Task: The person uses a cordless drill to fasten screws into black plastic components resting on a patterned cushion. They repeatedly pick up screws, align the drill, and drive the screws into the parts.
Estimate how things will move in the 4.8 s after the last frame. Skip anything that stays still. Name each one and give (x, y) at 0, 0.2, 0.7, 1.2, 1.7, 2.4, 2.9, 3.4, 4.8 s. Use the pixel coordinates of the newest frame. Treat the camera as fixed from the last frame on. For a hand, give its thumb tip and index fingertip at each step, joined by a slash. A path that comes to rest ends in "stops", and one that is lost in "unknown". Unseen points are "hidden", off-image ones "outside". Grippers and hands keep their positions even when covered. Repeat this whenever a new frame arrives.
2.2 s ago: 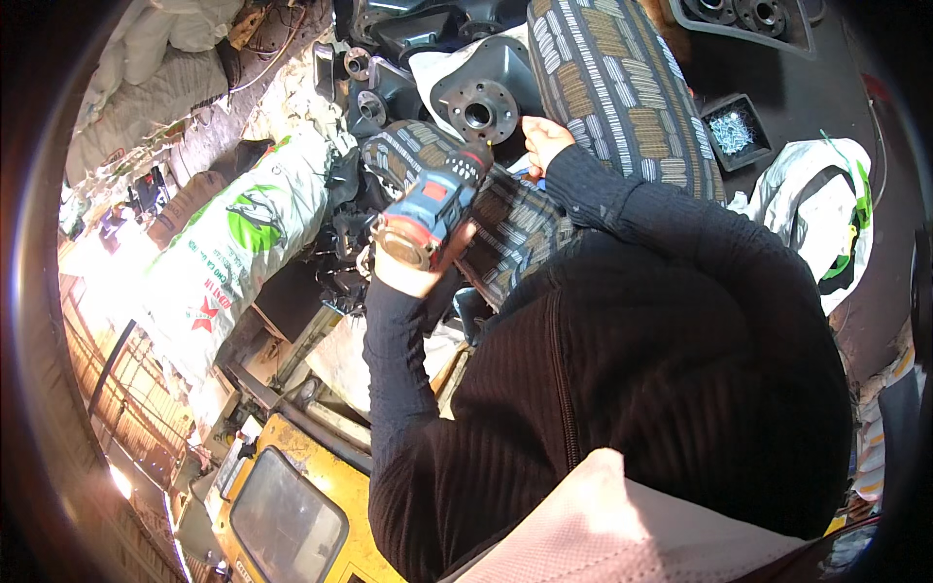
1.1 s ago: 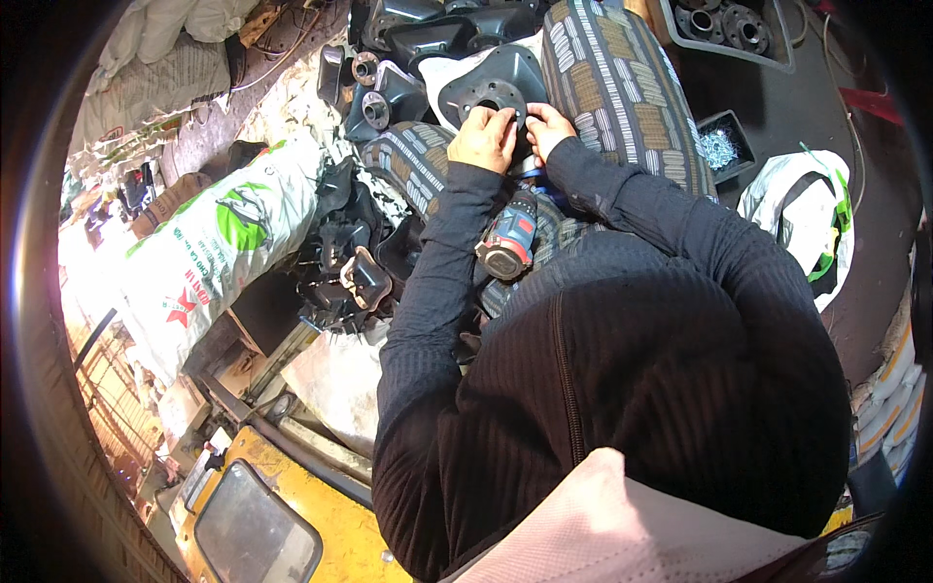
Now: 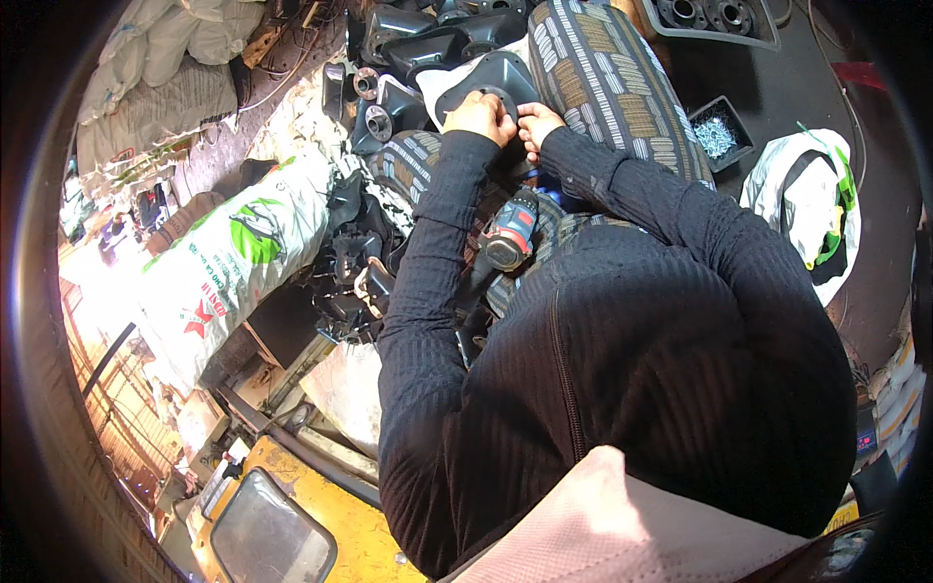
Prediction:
blue and red cordless drill: (510, 230) (510, 230) (510, 230) (510, 230) (510, 230) (507, 243) (466, 275) (465, 264) (434, 196)
handful of silver screws: hidden hidden hidden hidden hidden (555, 143) (542, 158) (534, 161) (557, 185)
left hand: (505, 119)/(497, 111) (506, 124)/(499, 114) (506, 115)/(495, 111) (508, 129)/(458, 81) (517, 134)/(477, 83) (513, 254)/(492, 203) (501, 275)/(468, 227) (462, 257)/(464, 217) (458, 226)/(430, 200)
right hand: (519, 120)/(513, 113) (518, 117)/(516, 111) (522, 114)/(517, 113) (536, 119)/(524, 112) (540, 121)/(529, 112) (546, 117)/(525, 109) (524, 123)/(505, 130) (516, 125)/(498, 137) (537, 169)/(519, 169)

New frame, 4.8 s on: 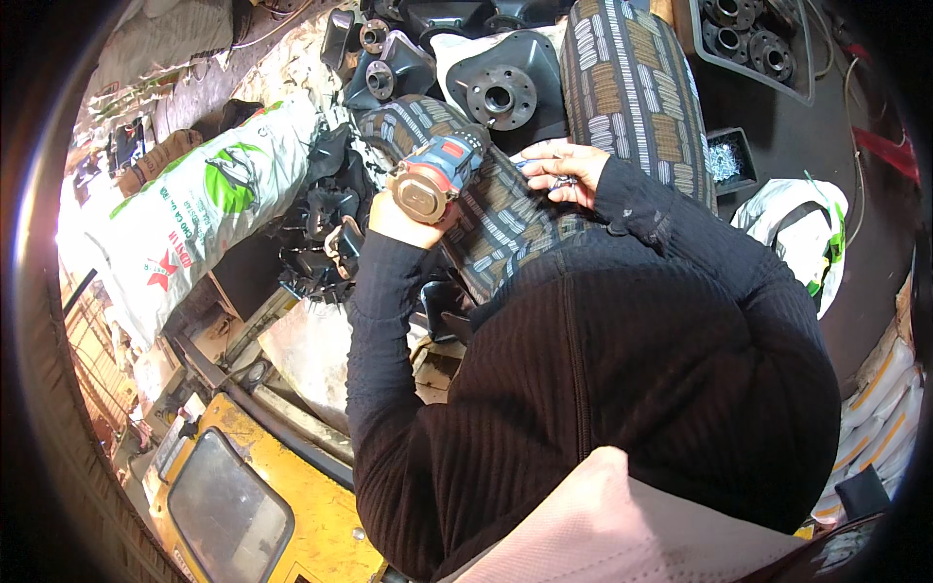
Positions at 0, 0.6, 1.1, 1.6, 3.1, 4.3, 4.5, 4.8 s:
blue and red cordless drill: (437, 172) (440, 172) (420, 186) (432, 204) (433, 150) (429, 165) (427, 181) (431, 187)
left hand: (454, 205)/(429, 173) (452, 202)/(445, 167) (446, 219)/(437, 186) (455, 260)/(442, 223) (454, 184)/(447, 149) (476, 198)/(475, 163) (471, 240)/(454, 196) (461, 235)/(462, 213)
right hand: (545, 161)/(526, 156) (555, 143)/(530, 146) (544, 157)/(523, 149) (543, 169)/(522, 157) (559, 159)/(539, 149) (615, 107)/(597, 101) (606, 119)/(590, 116) (596, 125)/(582, 125)

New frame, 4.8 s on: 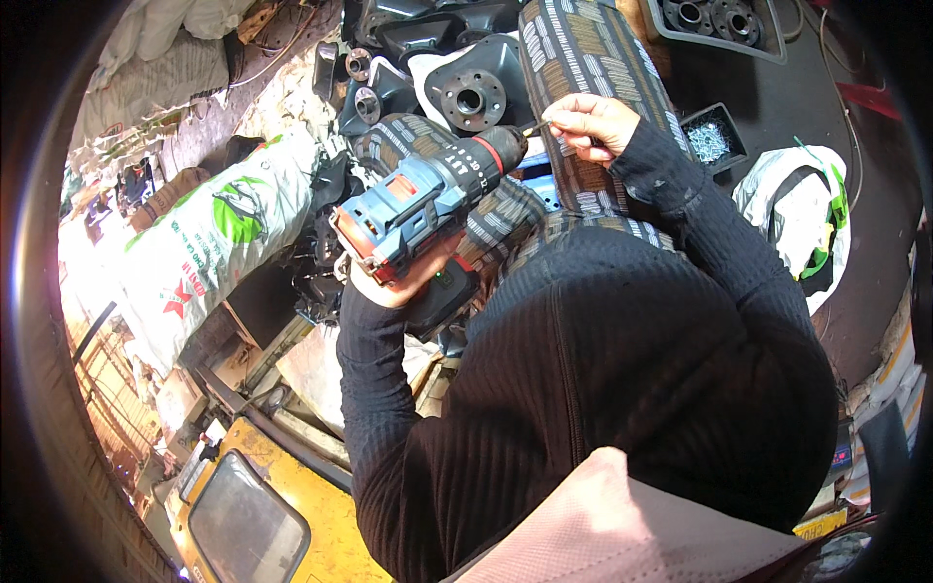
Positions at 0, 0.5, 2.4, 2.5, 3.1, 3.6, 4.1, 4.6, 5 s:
blue and red cordless drill: (420, 201) (415, 205) (414, 134) (417, 139) (510, 238) (508, 248) stops
black plastic horn: (483, 63) (483, 63) (483, 63) (483, 63) (495, 83) (467, 24) outside stops
round flange with holes: (471, 101) (471, 101) (471, 101) (471, 101) (476, 96) (407, 27) hidden hidden hidden
black plastic horn: hidden hidden hidden hidden hidden (417, 219) (364, 260) (392, 94) (485, 102)
handful of silver screws: hidden (574, 136) (622, 111) (620, 110) hidden hidden hidden hidden hidden
left hand: (440, 239)/(439, 218) (445, 232)/(445, 209) (424, 143)/(432, 126) (428, 162)/(419, 125) (476, 279)/(459, 232) (431, 234)/(408, 232) (377, 243)/(370, 245) (433, 128)/(418, 76) (553, 141)/(545, 104)
right hand: (559, 117)/(548, 120) (556, 102)/(534, 115) (593, 84)/(553, 92) (589, 77)/(553, 90) (495, 112)/(486, 93) (412, 32)/(420, 17) outside (728, 20)/(726, 27) outside

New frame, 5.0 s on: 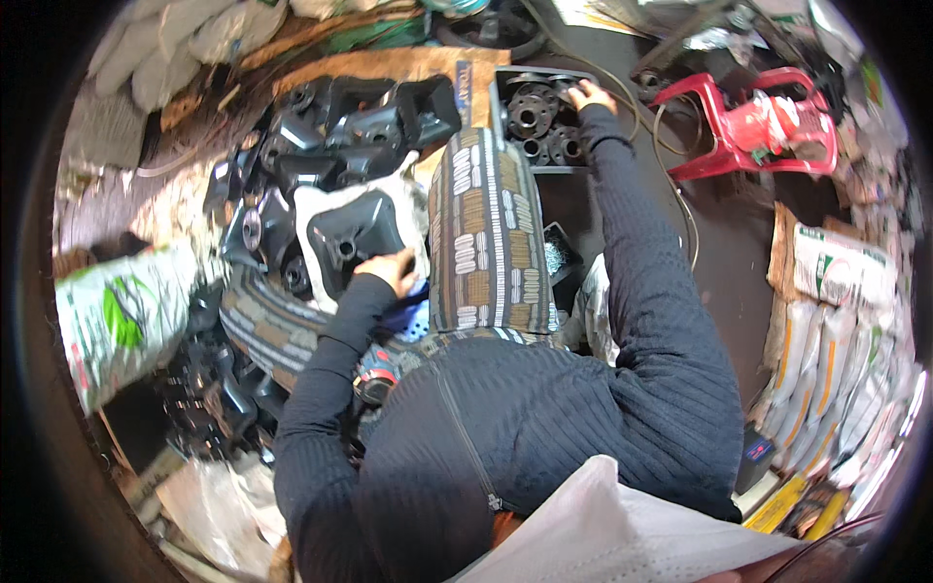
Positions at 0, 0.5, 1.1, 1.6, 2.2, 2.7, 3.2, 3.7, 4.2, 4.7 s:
blue and red cordless drill: (379, 373) (379, 373) (379, 373) (373, 378) (316, 375) (311, 376) (330, 387) (287, 353) (275, 283) (258, 263)
round flange with holes: (571, 99) (548, 75) (352, 236) (345, 247) (344, 250) (344, 250) (344, 250) (344, 250) (349, 253) (340, 250)
left hand: (411, 276)/(405, 243) (336, 277)/(320, 259) (325, 351)/(307, 328) (368, 404)/(338, 365) (347, 402)/(323, 379) (340, 408)/(318, 381) (349, 398)/(326, 360) (320, 377)/(290, 347) (298, 312)/(271, 279) (279, 295)/(269, 287)
right hand: (569, 92)/(581, 83) (546, 105)/(563, 79) (382, 255)/(365, 234) (368, 253)/(354, 230) (377, 257)/(347, 267) (377, 261)/(356, 269) (374, 283)/(373, 289) (372, 273)/(364, 284) (365, 267)/(370, 277) (359, 263)/(366, 277)

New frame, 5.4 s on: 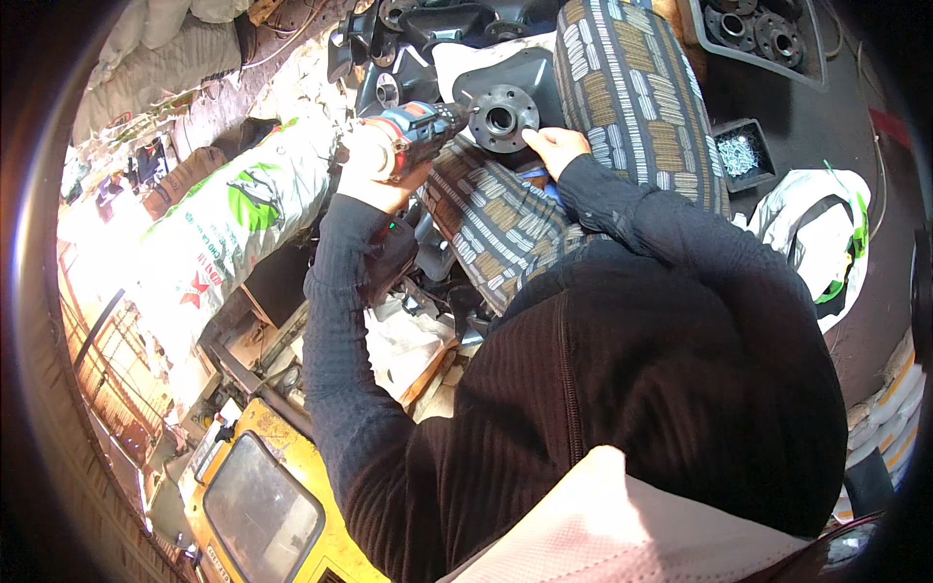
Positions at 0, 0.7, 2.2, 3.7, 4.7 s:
blue and red cordless drill: (404, 136) (424, 137) (473, 259) (467, 198) (463, 173)
left hand: (418, 167)/(412, 127) (447, 176)/(426, 134) (491, 281)/(490, 250) (478, 227)/(468, 195) (478, 211)/(467, 179)
right hand: (524, 134)/(534, 151) (529, 141)/(536, 157) (543, 157)/(516, 161) (537, 173)/(522, 166) (531, 179)/(525, 180)

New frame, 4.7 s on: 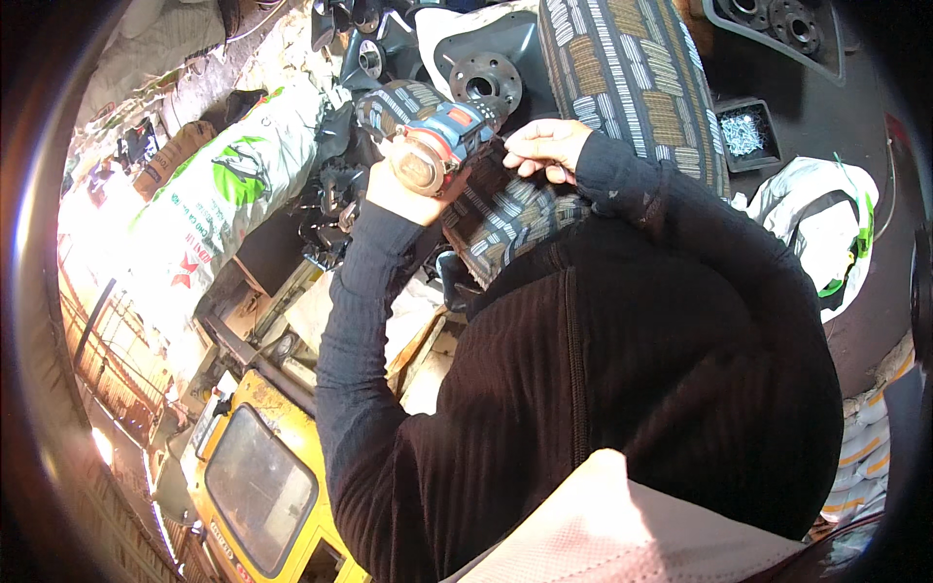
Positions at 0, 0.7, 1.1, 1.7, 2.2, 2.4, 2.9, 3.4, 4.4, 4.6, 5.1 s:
blue and red cordless drill: (442, 143) (445, 230) (446, 229) (411, 191) (403, 161) (413, 161) (419, 155) (413, 213) (428, 215) (403, 164) (412, 125)
handful of silver screws: hidden (554, 152) (548, 154) (550, 152) (545, 149) (543, 147) (537, 144) (548, 139) (541, 136) (546, 140) (532, 148)
left hand: (458, 182)/(447, 148) (468, 247)/(458, 224) (466, 249)/(459, 221) (428, 209)/(421, 186) (431, 195)/(410, 157) (420, 181)/(419, 162) (440, 189)/(424, 162) (449, 246)/(425, 217) (450, 228)/(449, 206) (430, 184)/(424, 160) (423, 150)/(431, 123)
right hand: (516, 148)/(510, 149) (521, 118)/(501, 130) (516, 115)/(495, 132) (521, 125)/(510, 127) (511, 145)/(504, 151) (504, 146)/(498, 147) (508, 121)/(502, 121) (516, 112)/(511, 117) (514, 100)/(511, 130) (522, 102)/(502, 134) (513, 123)/(501, 140)

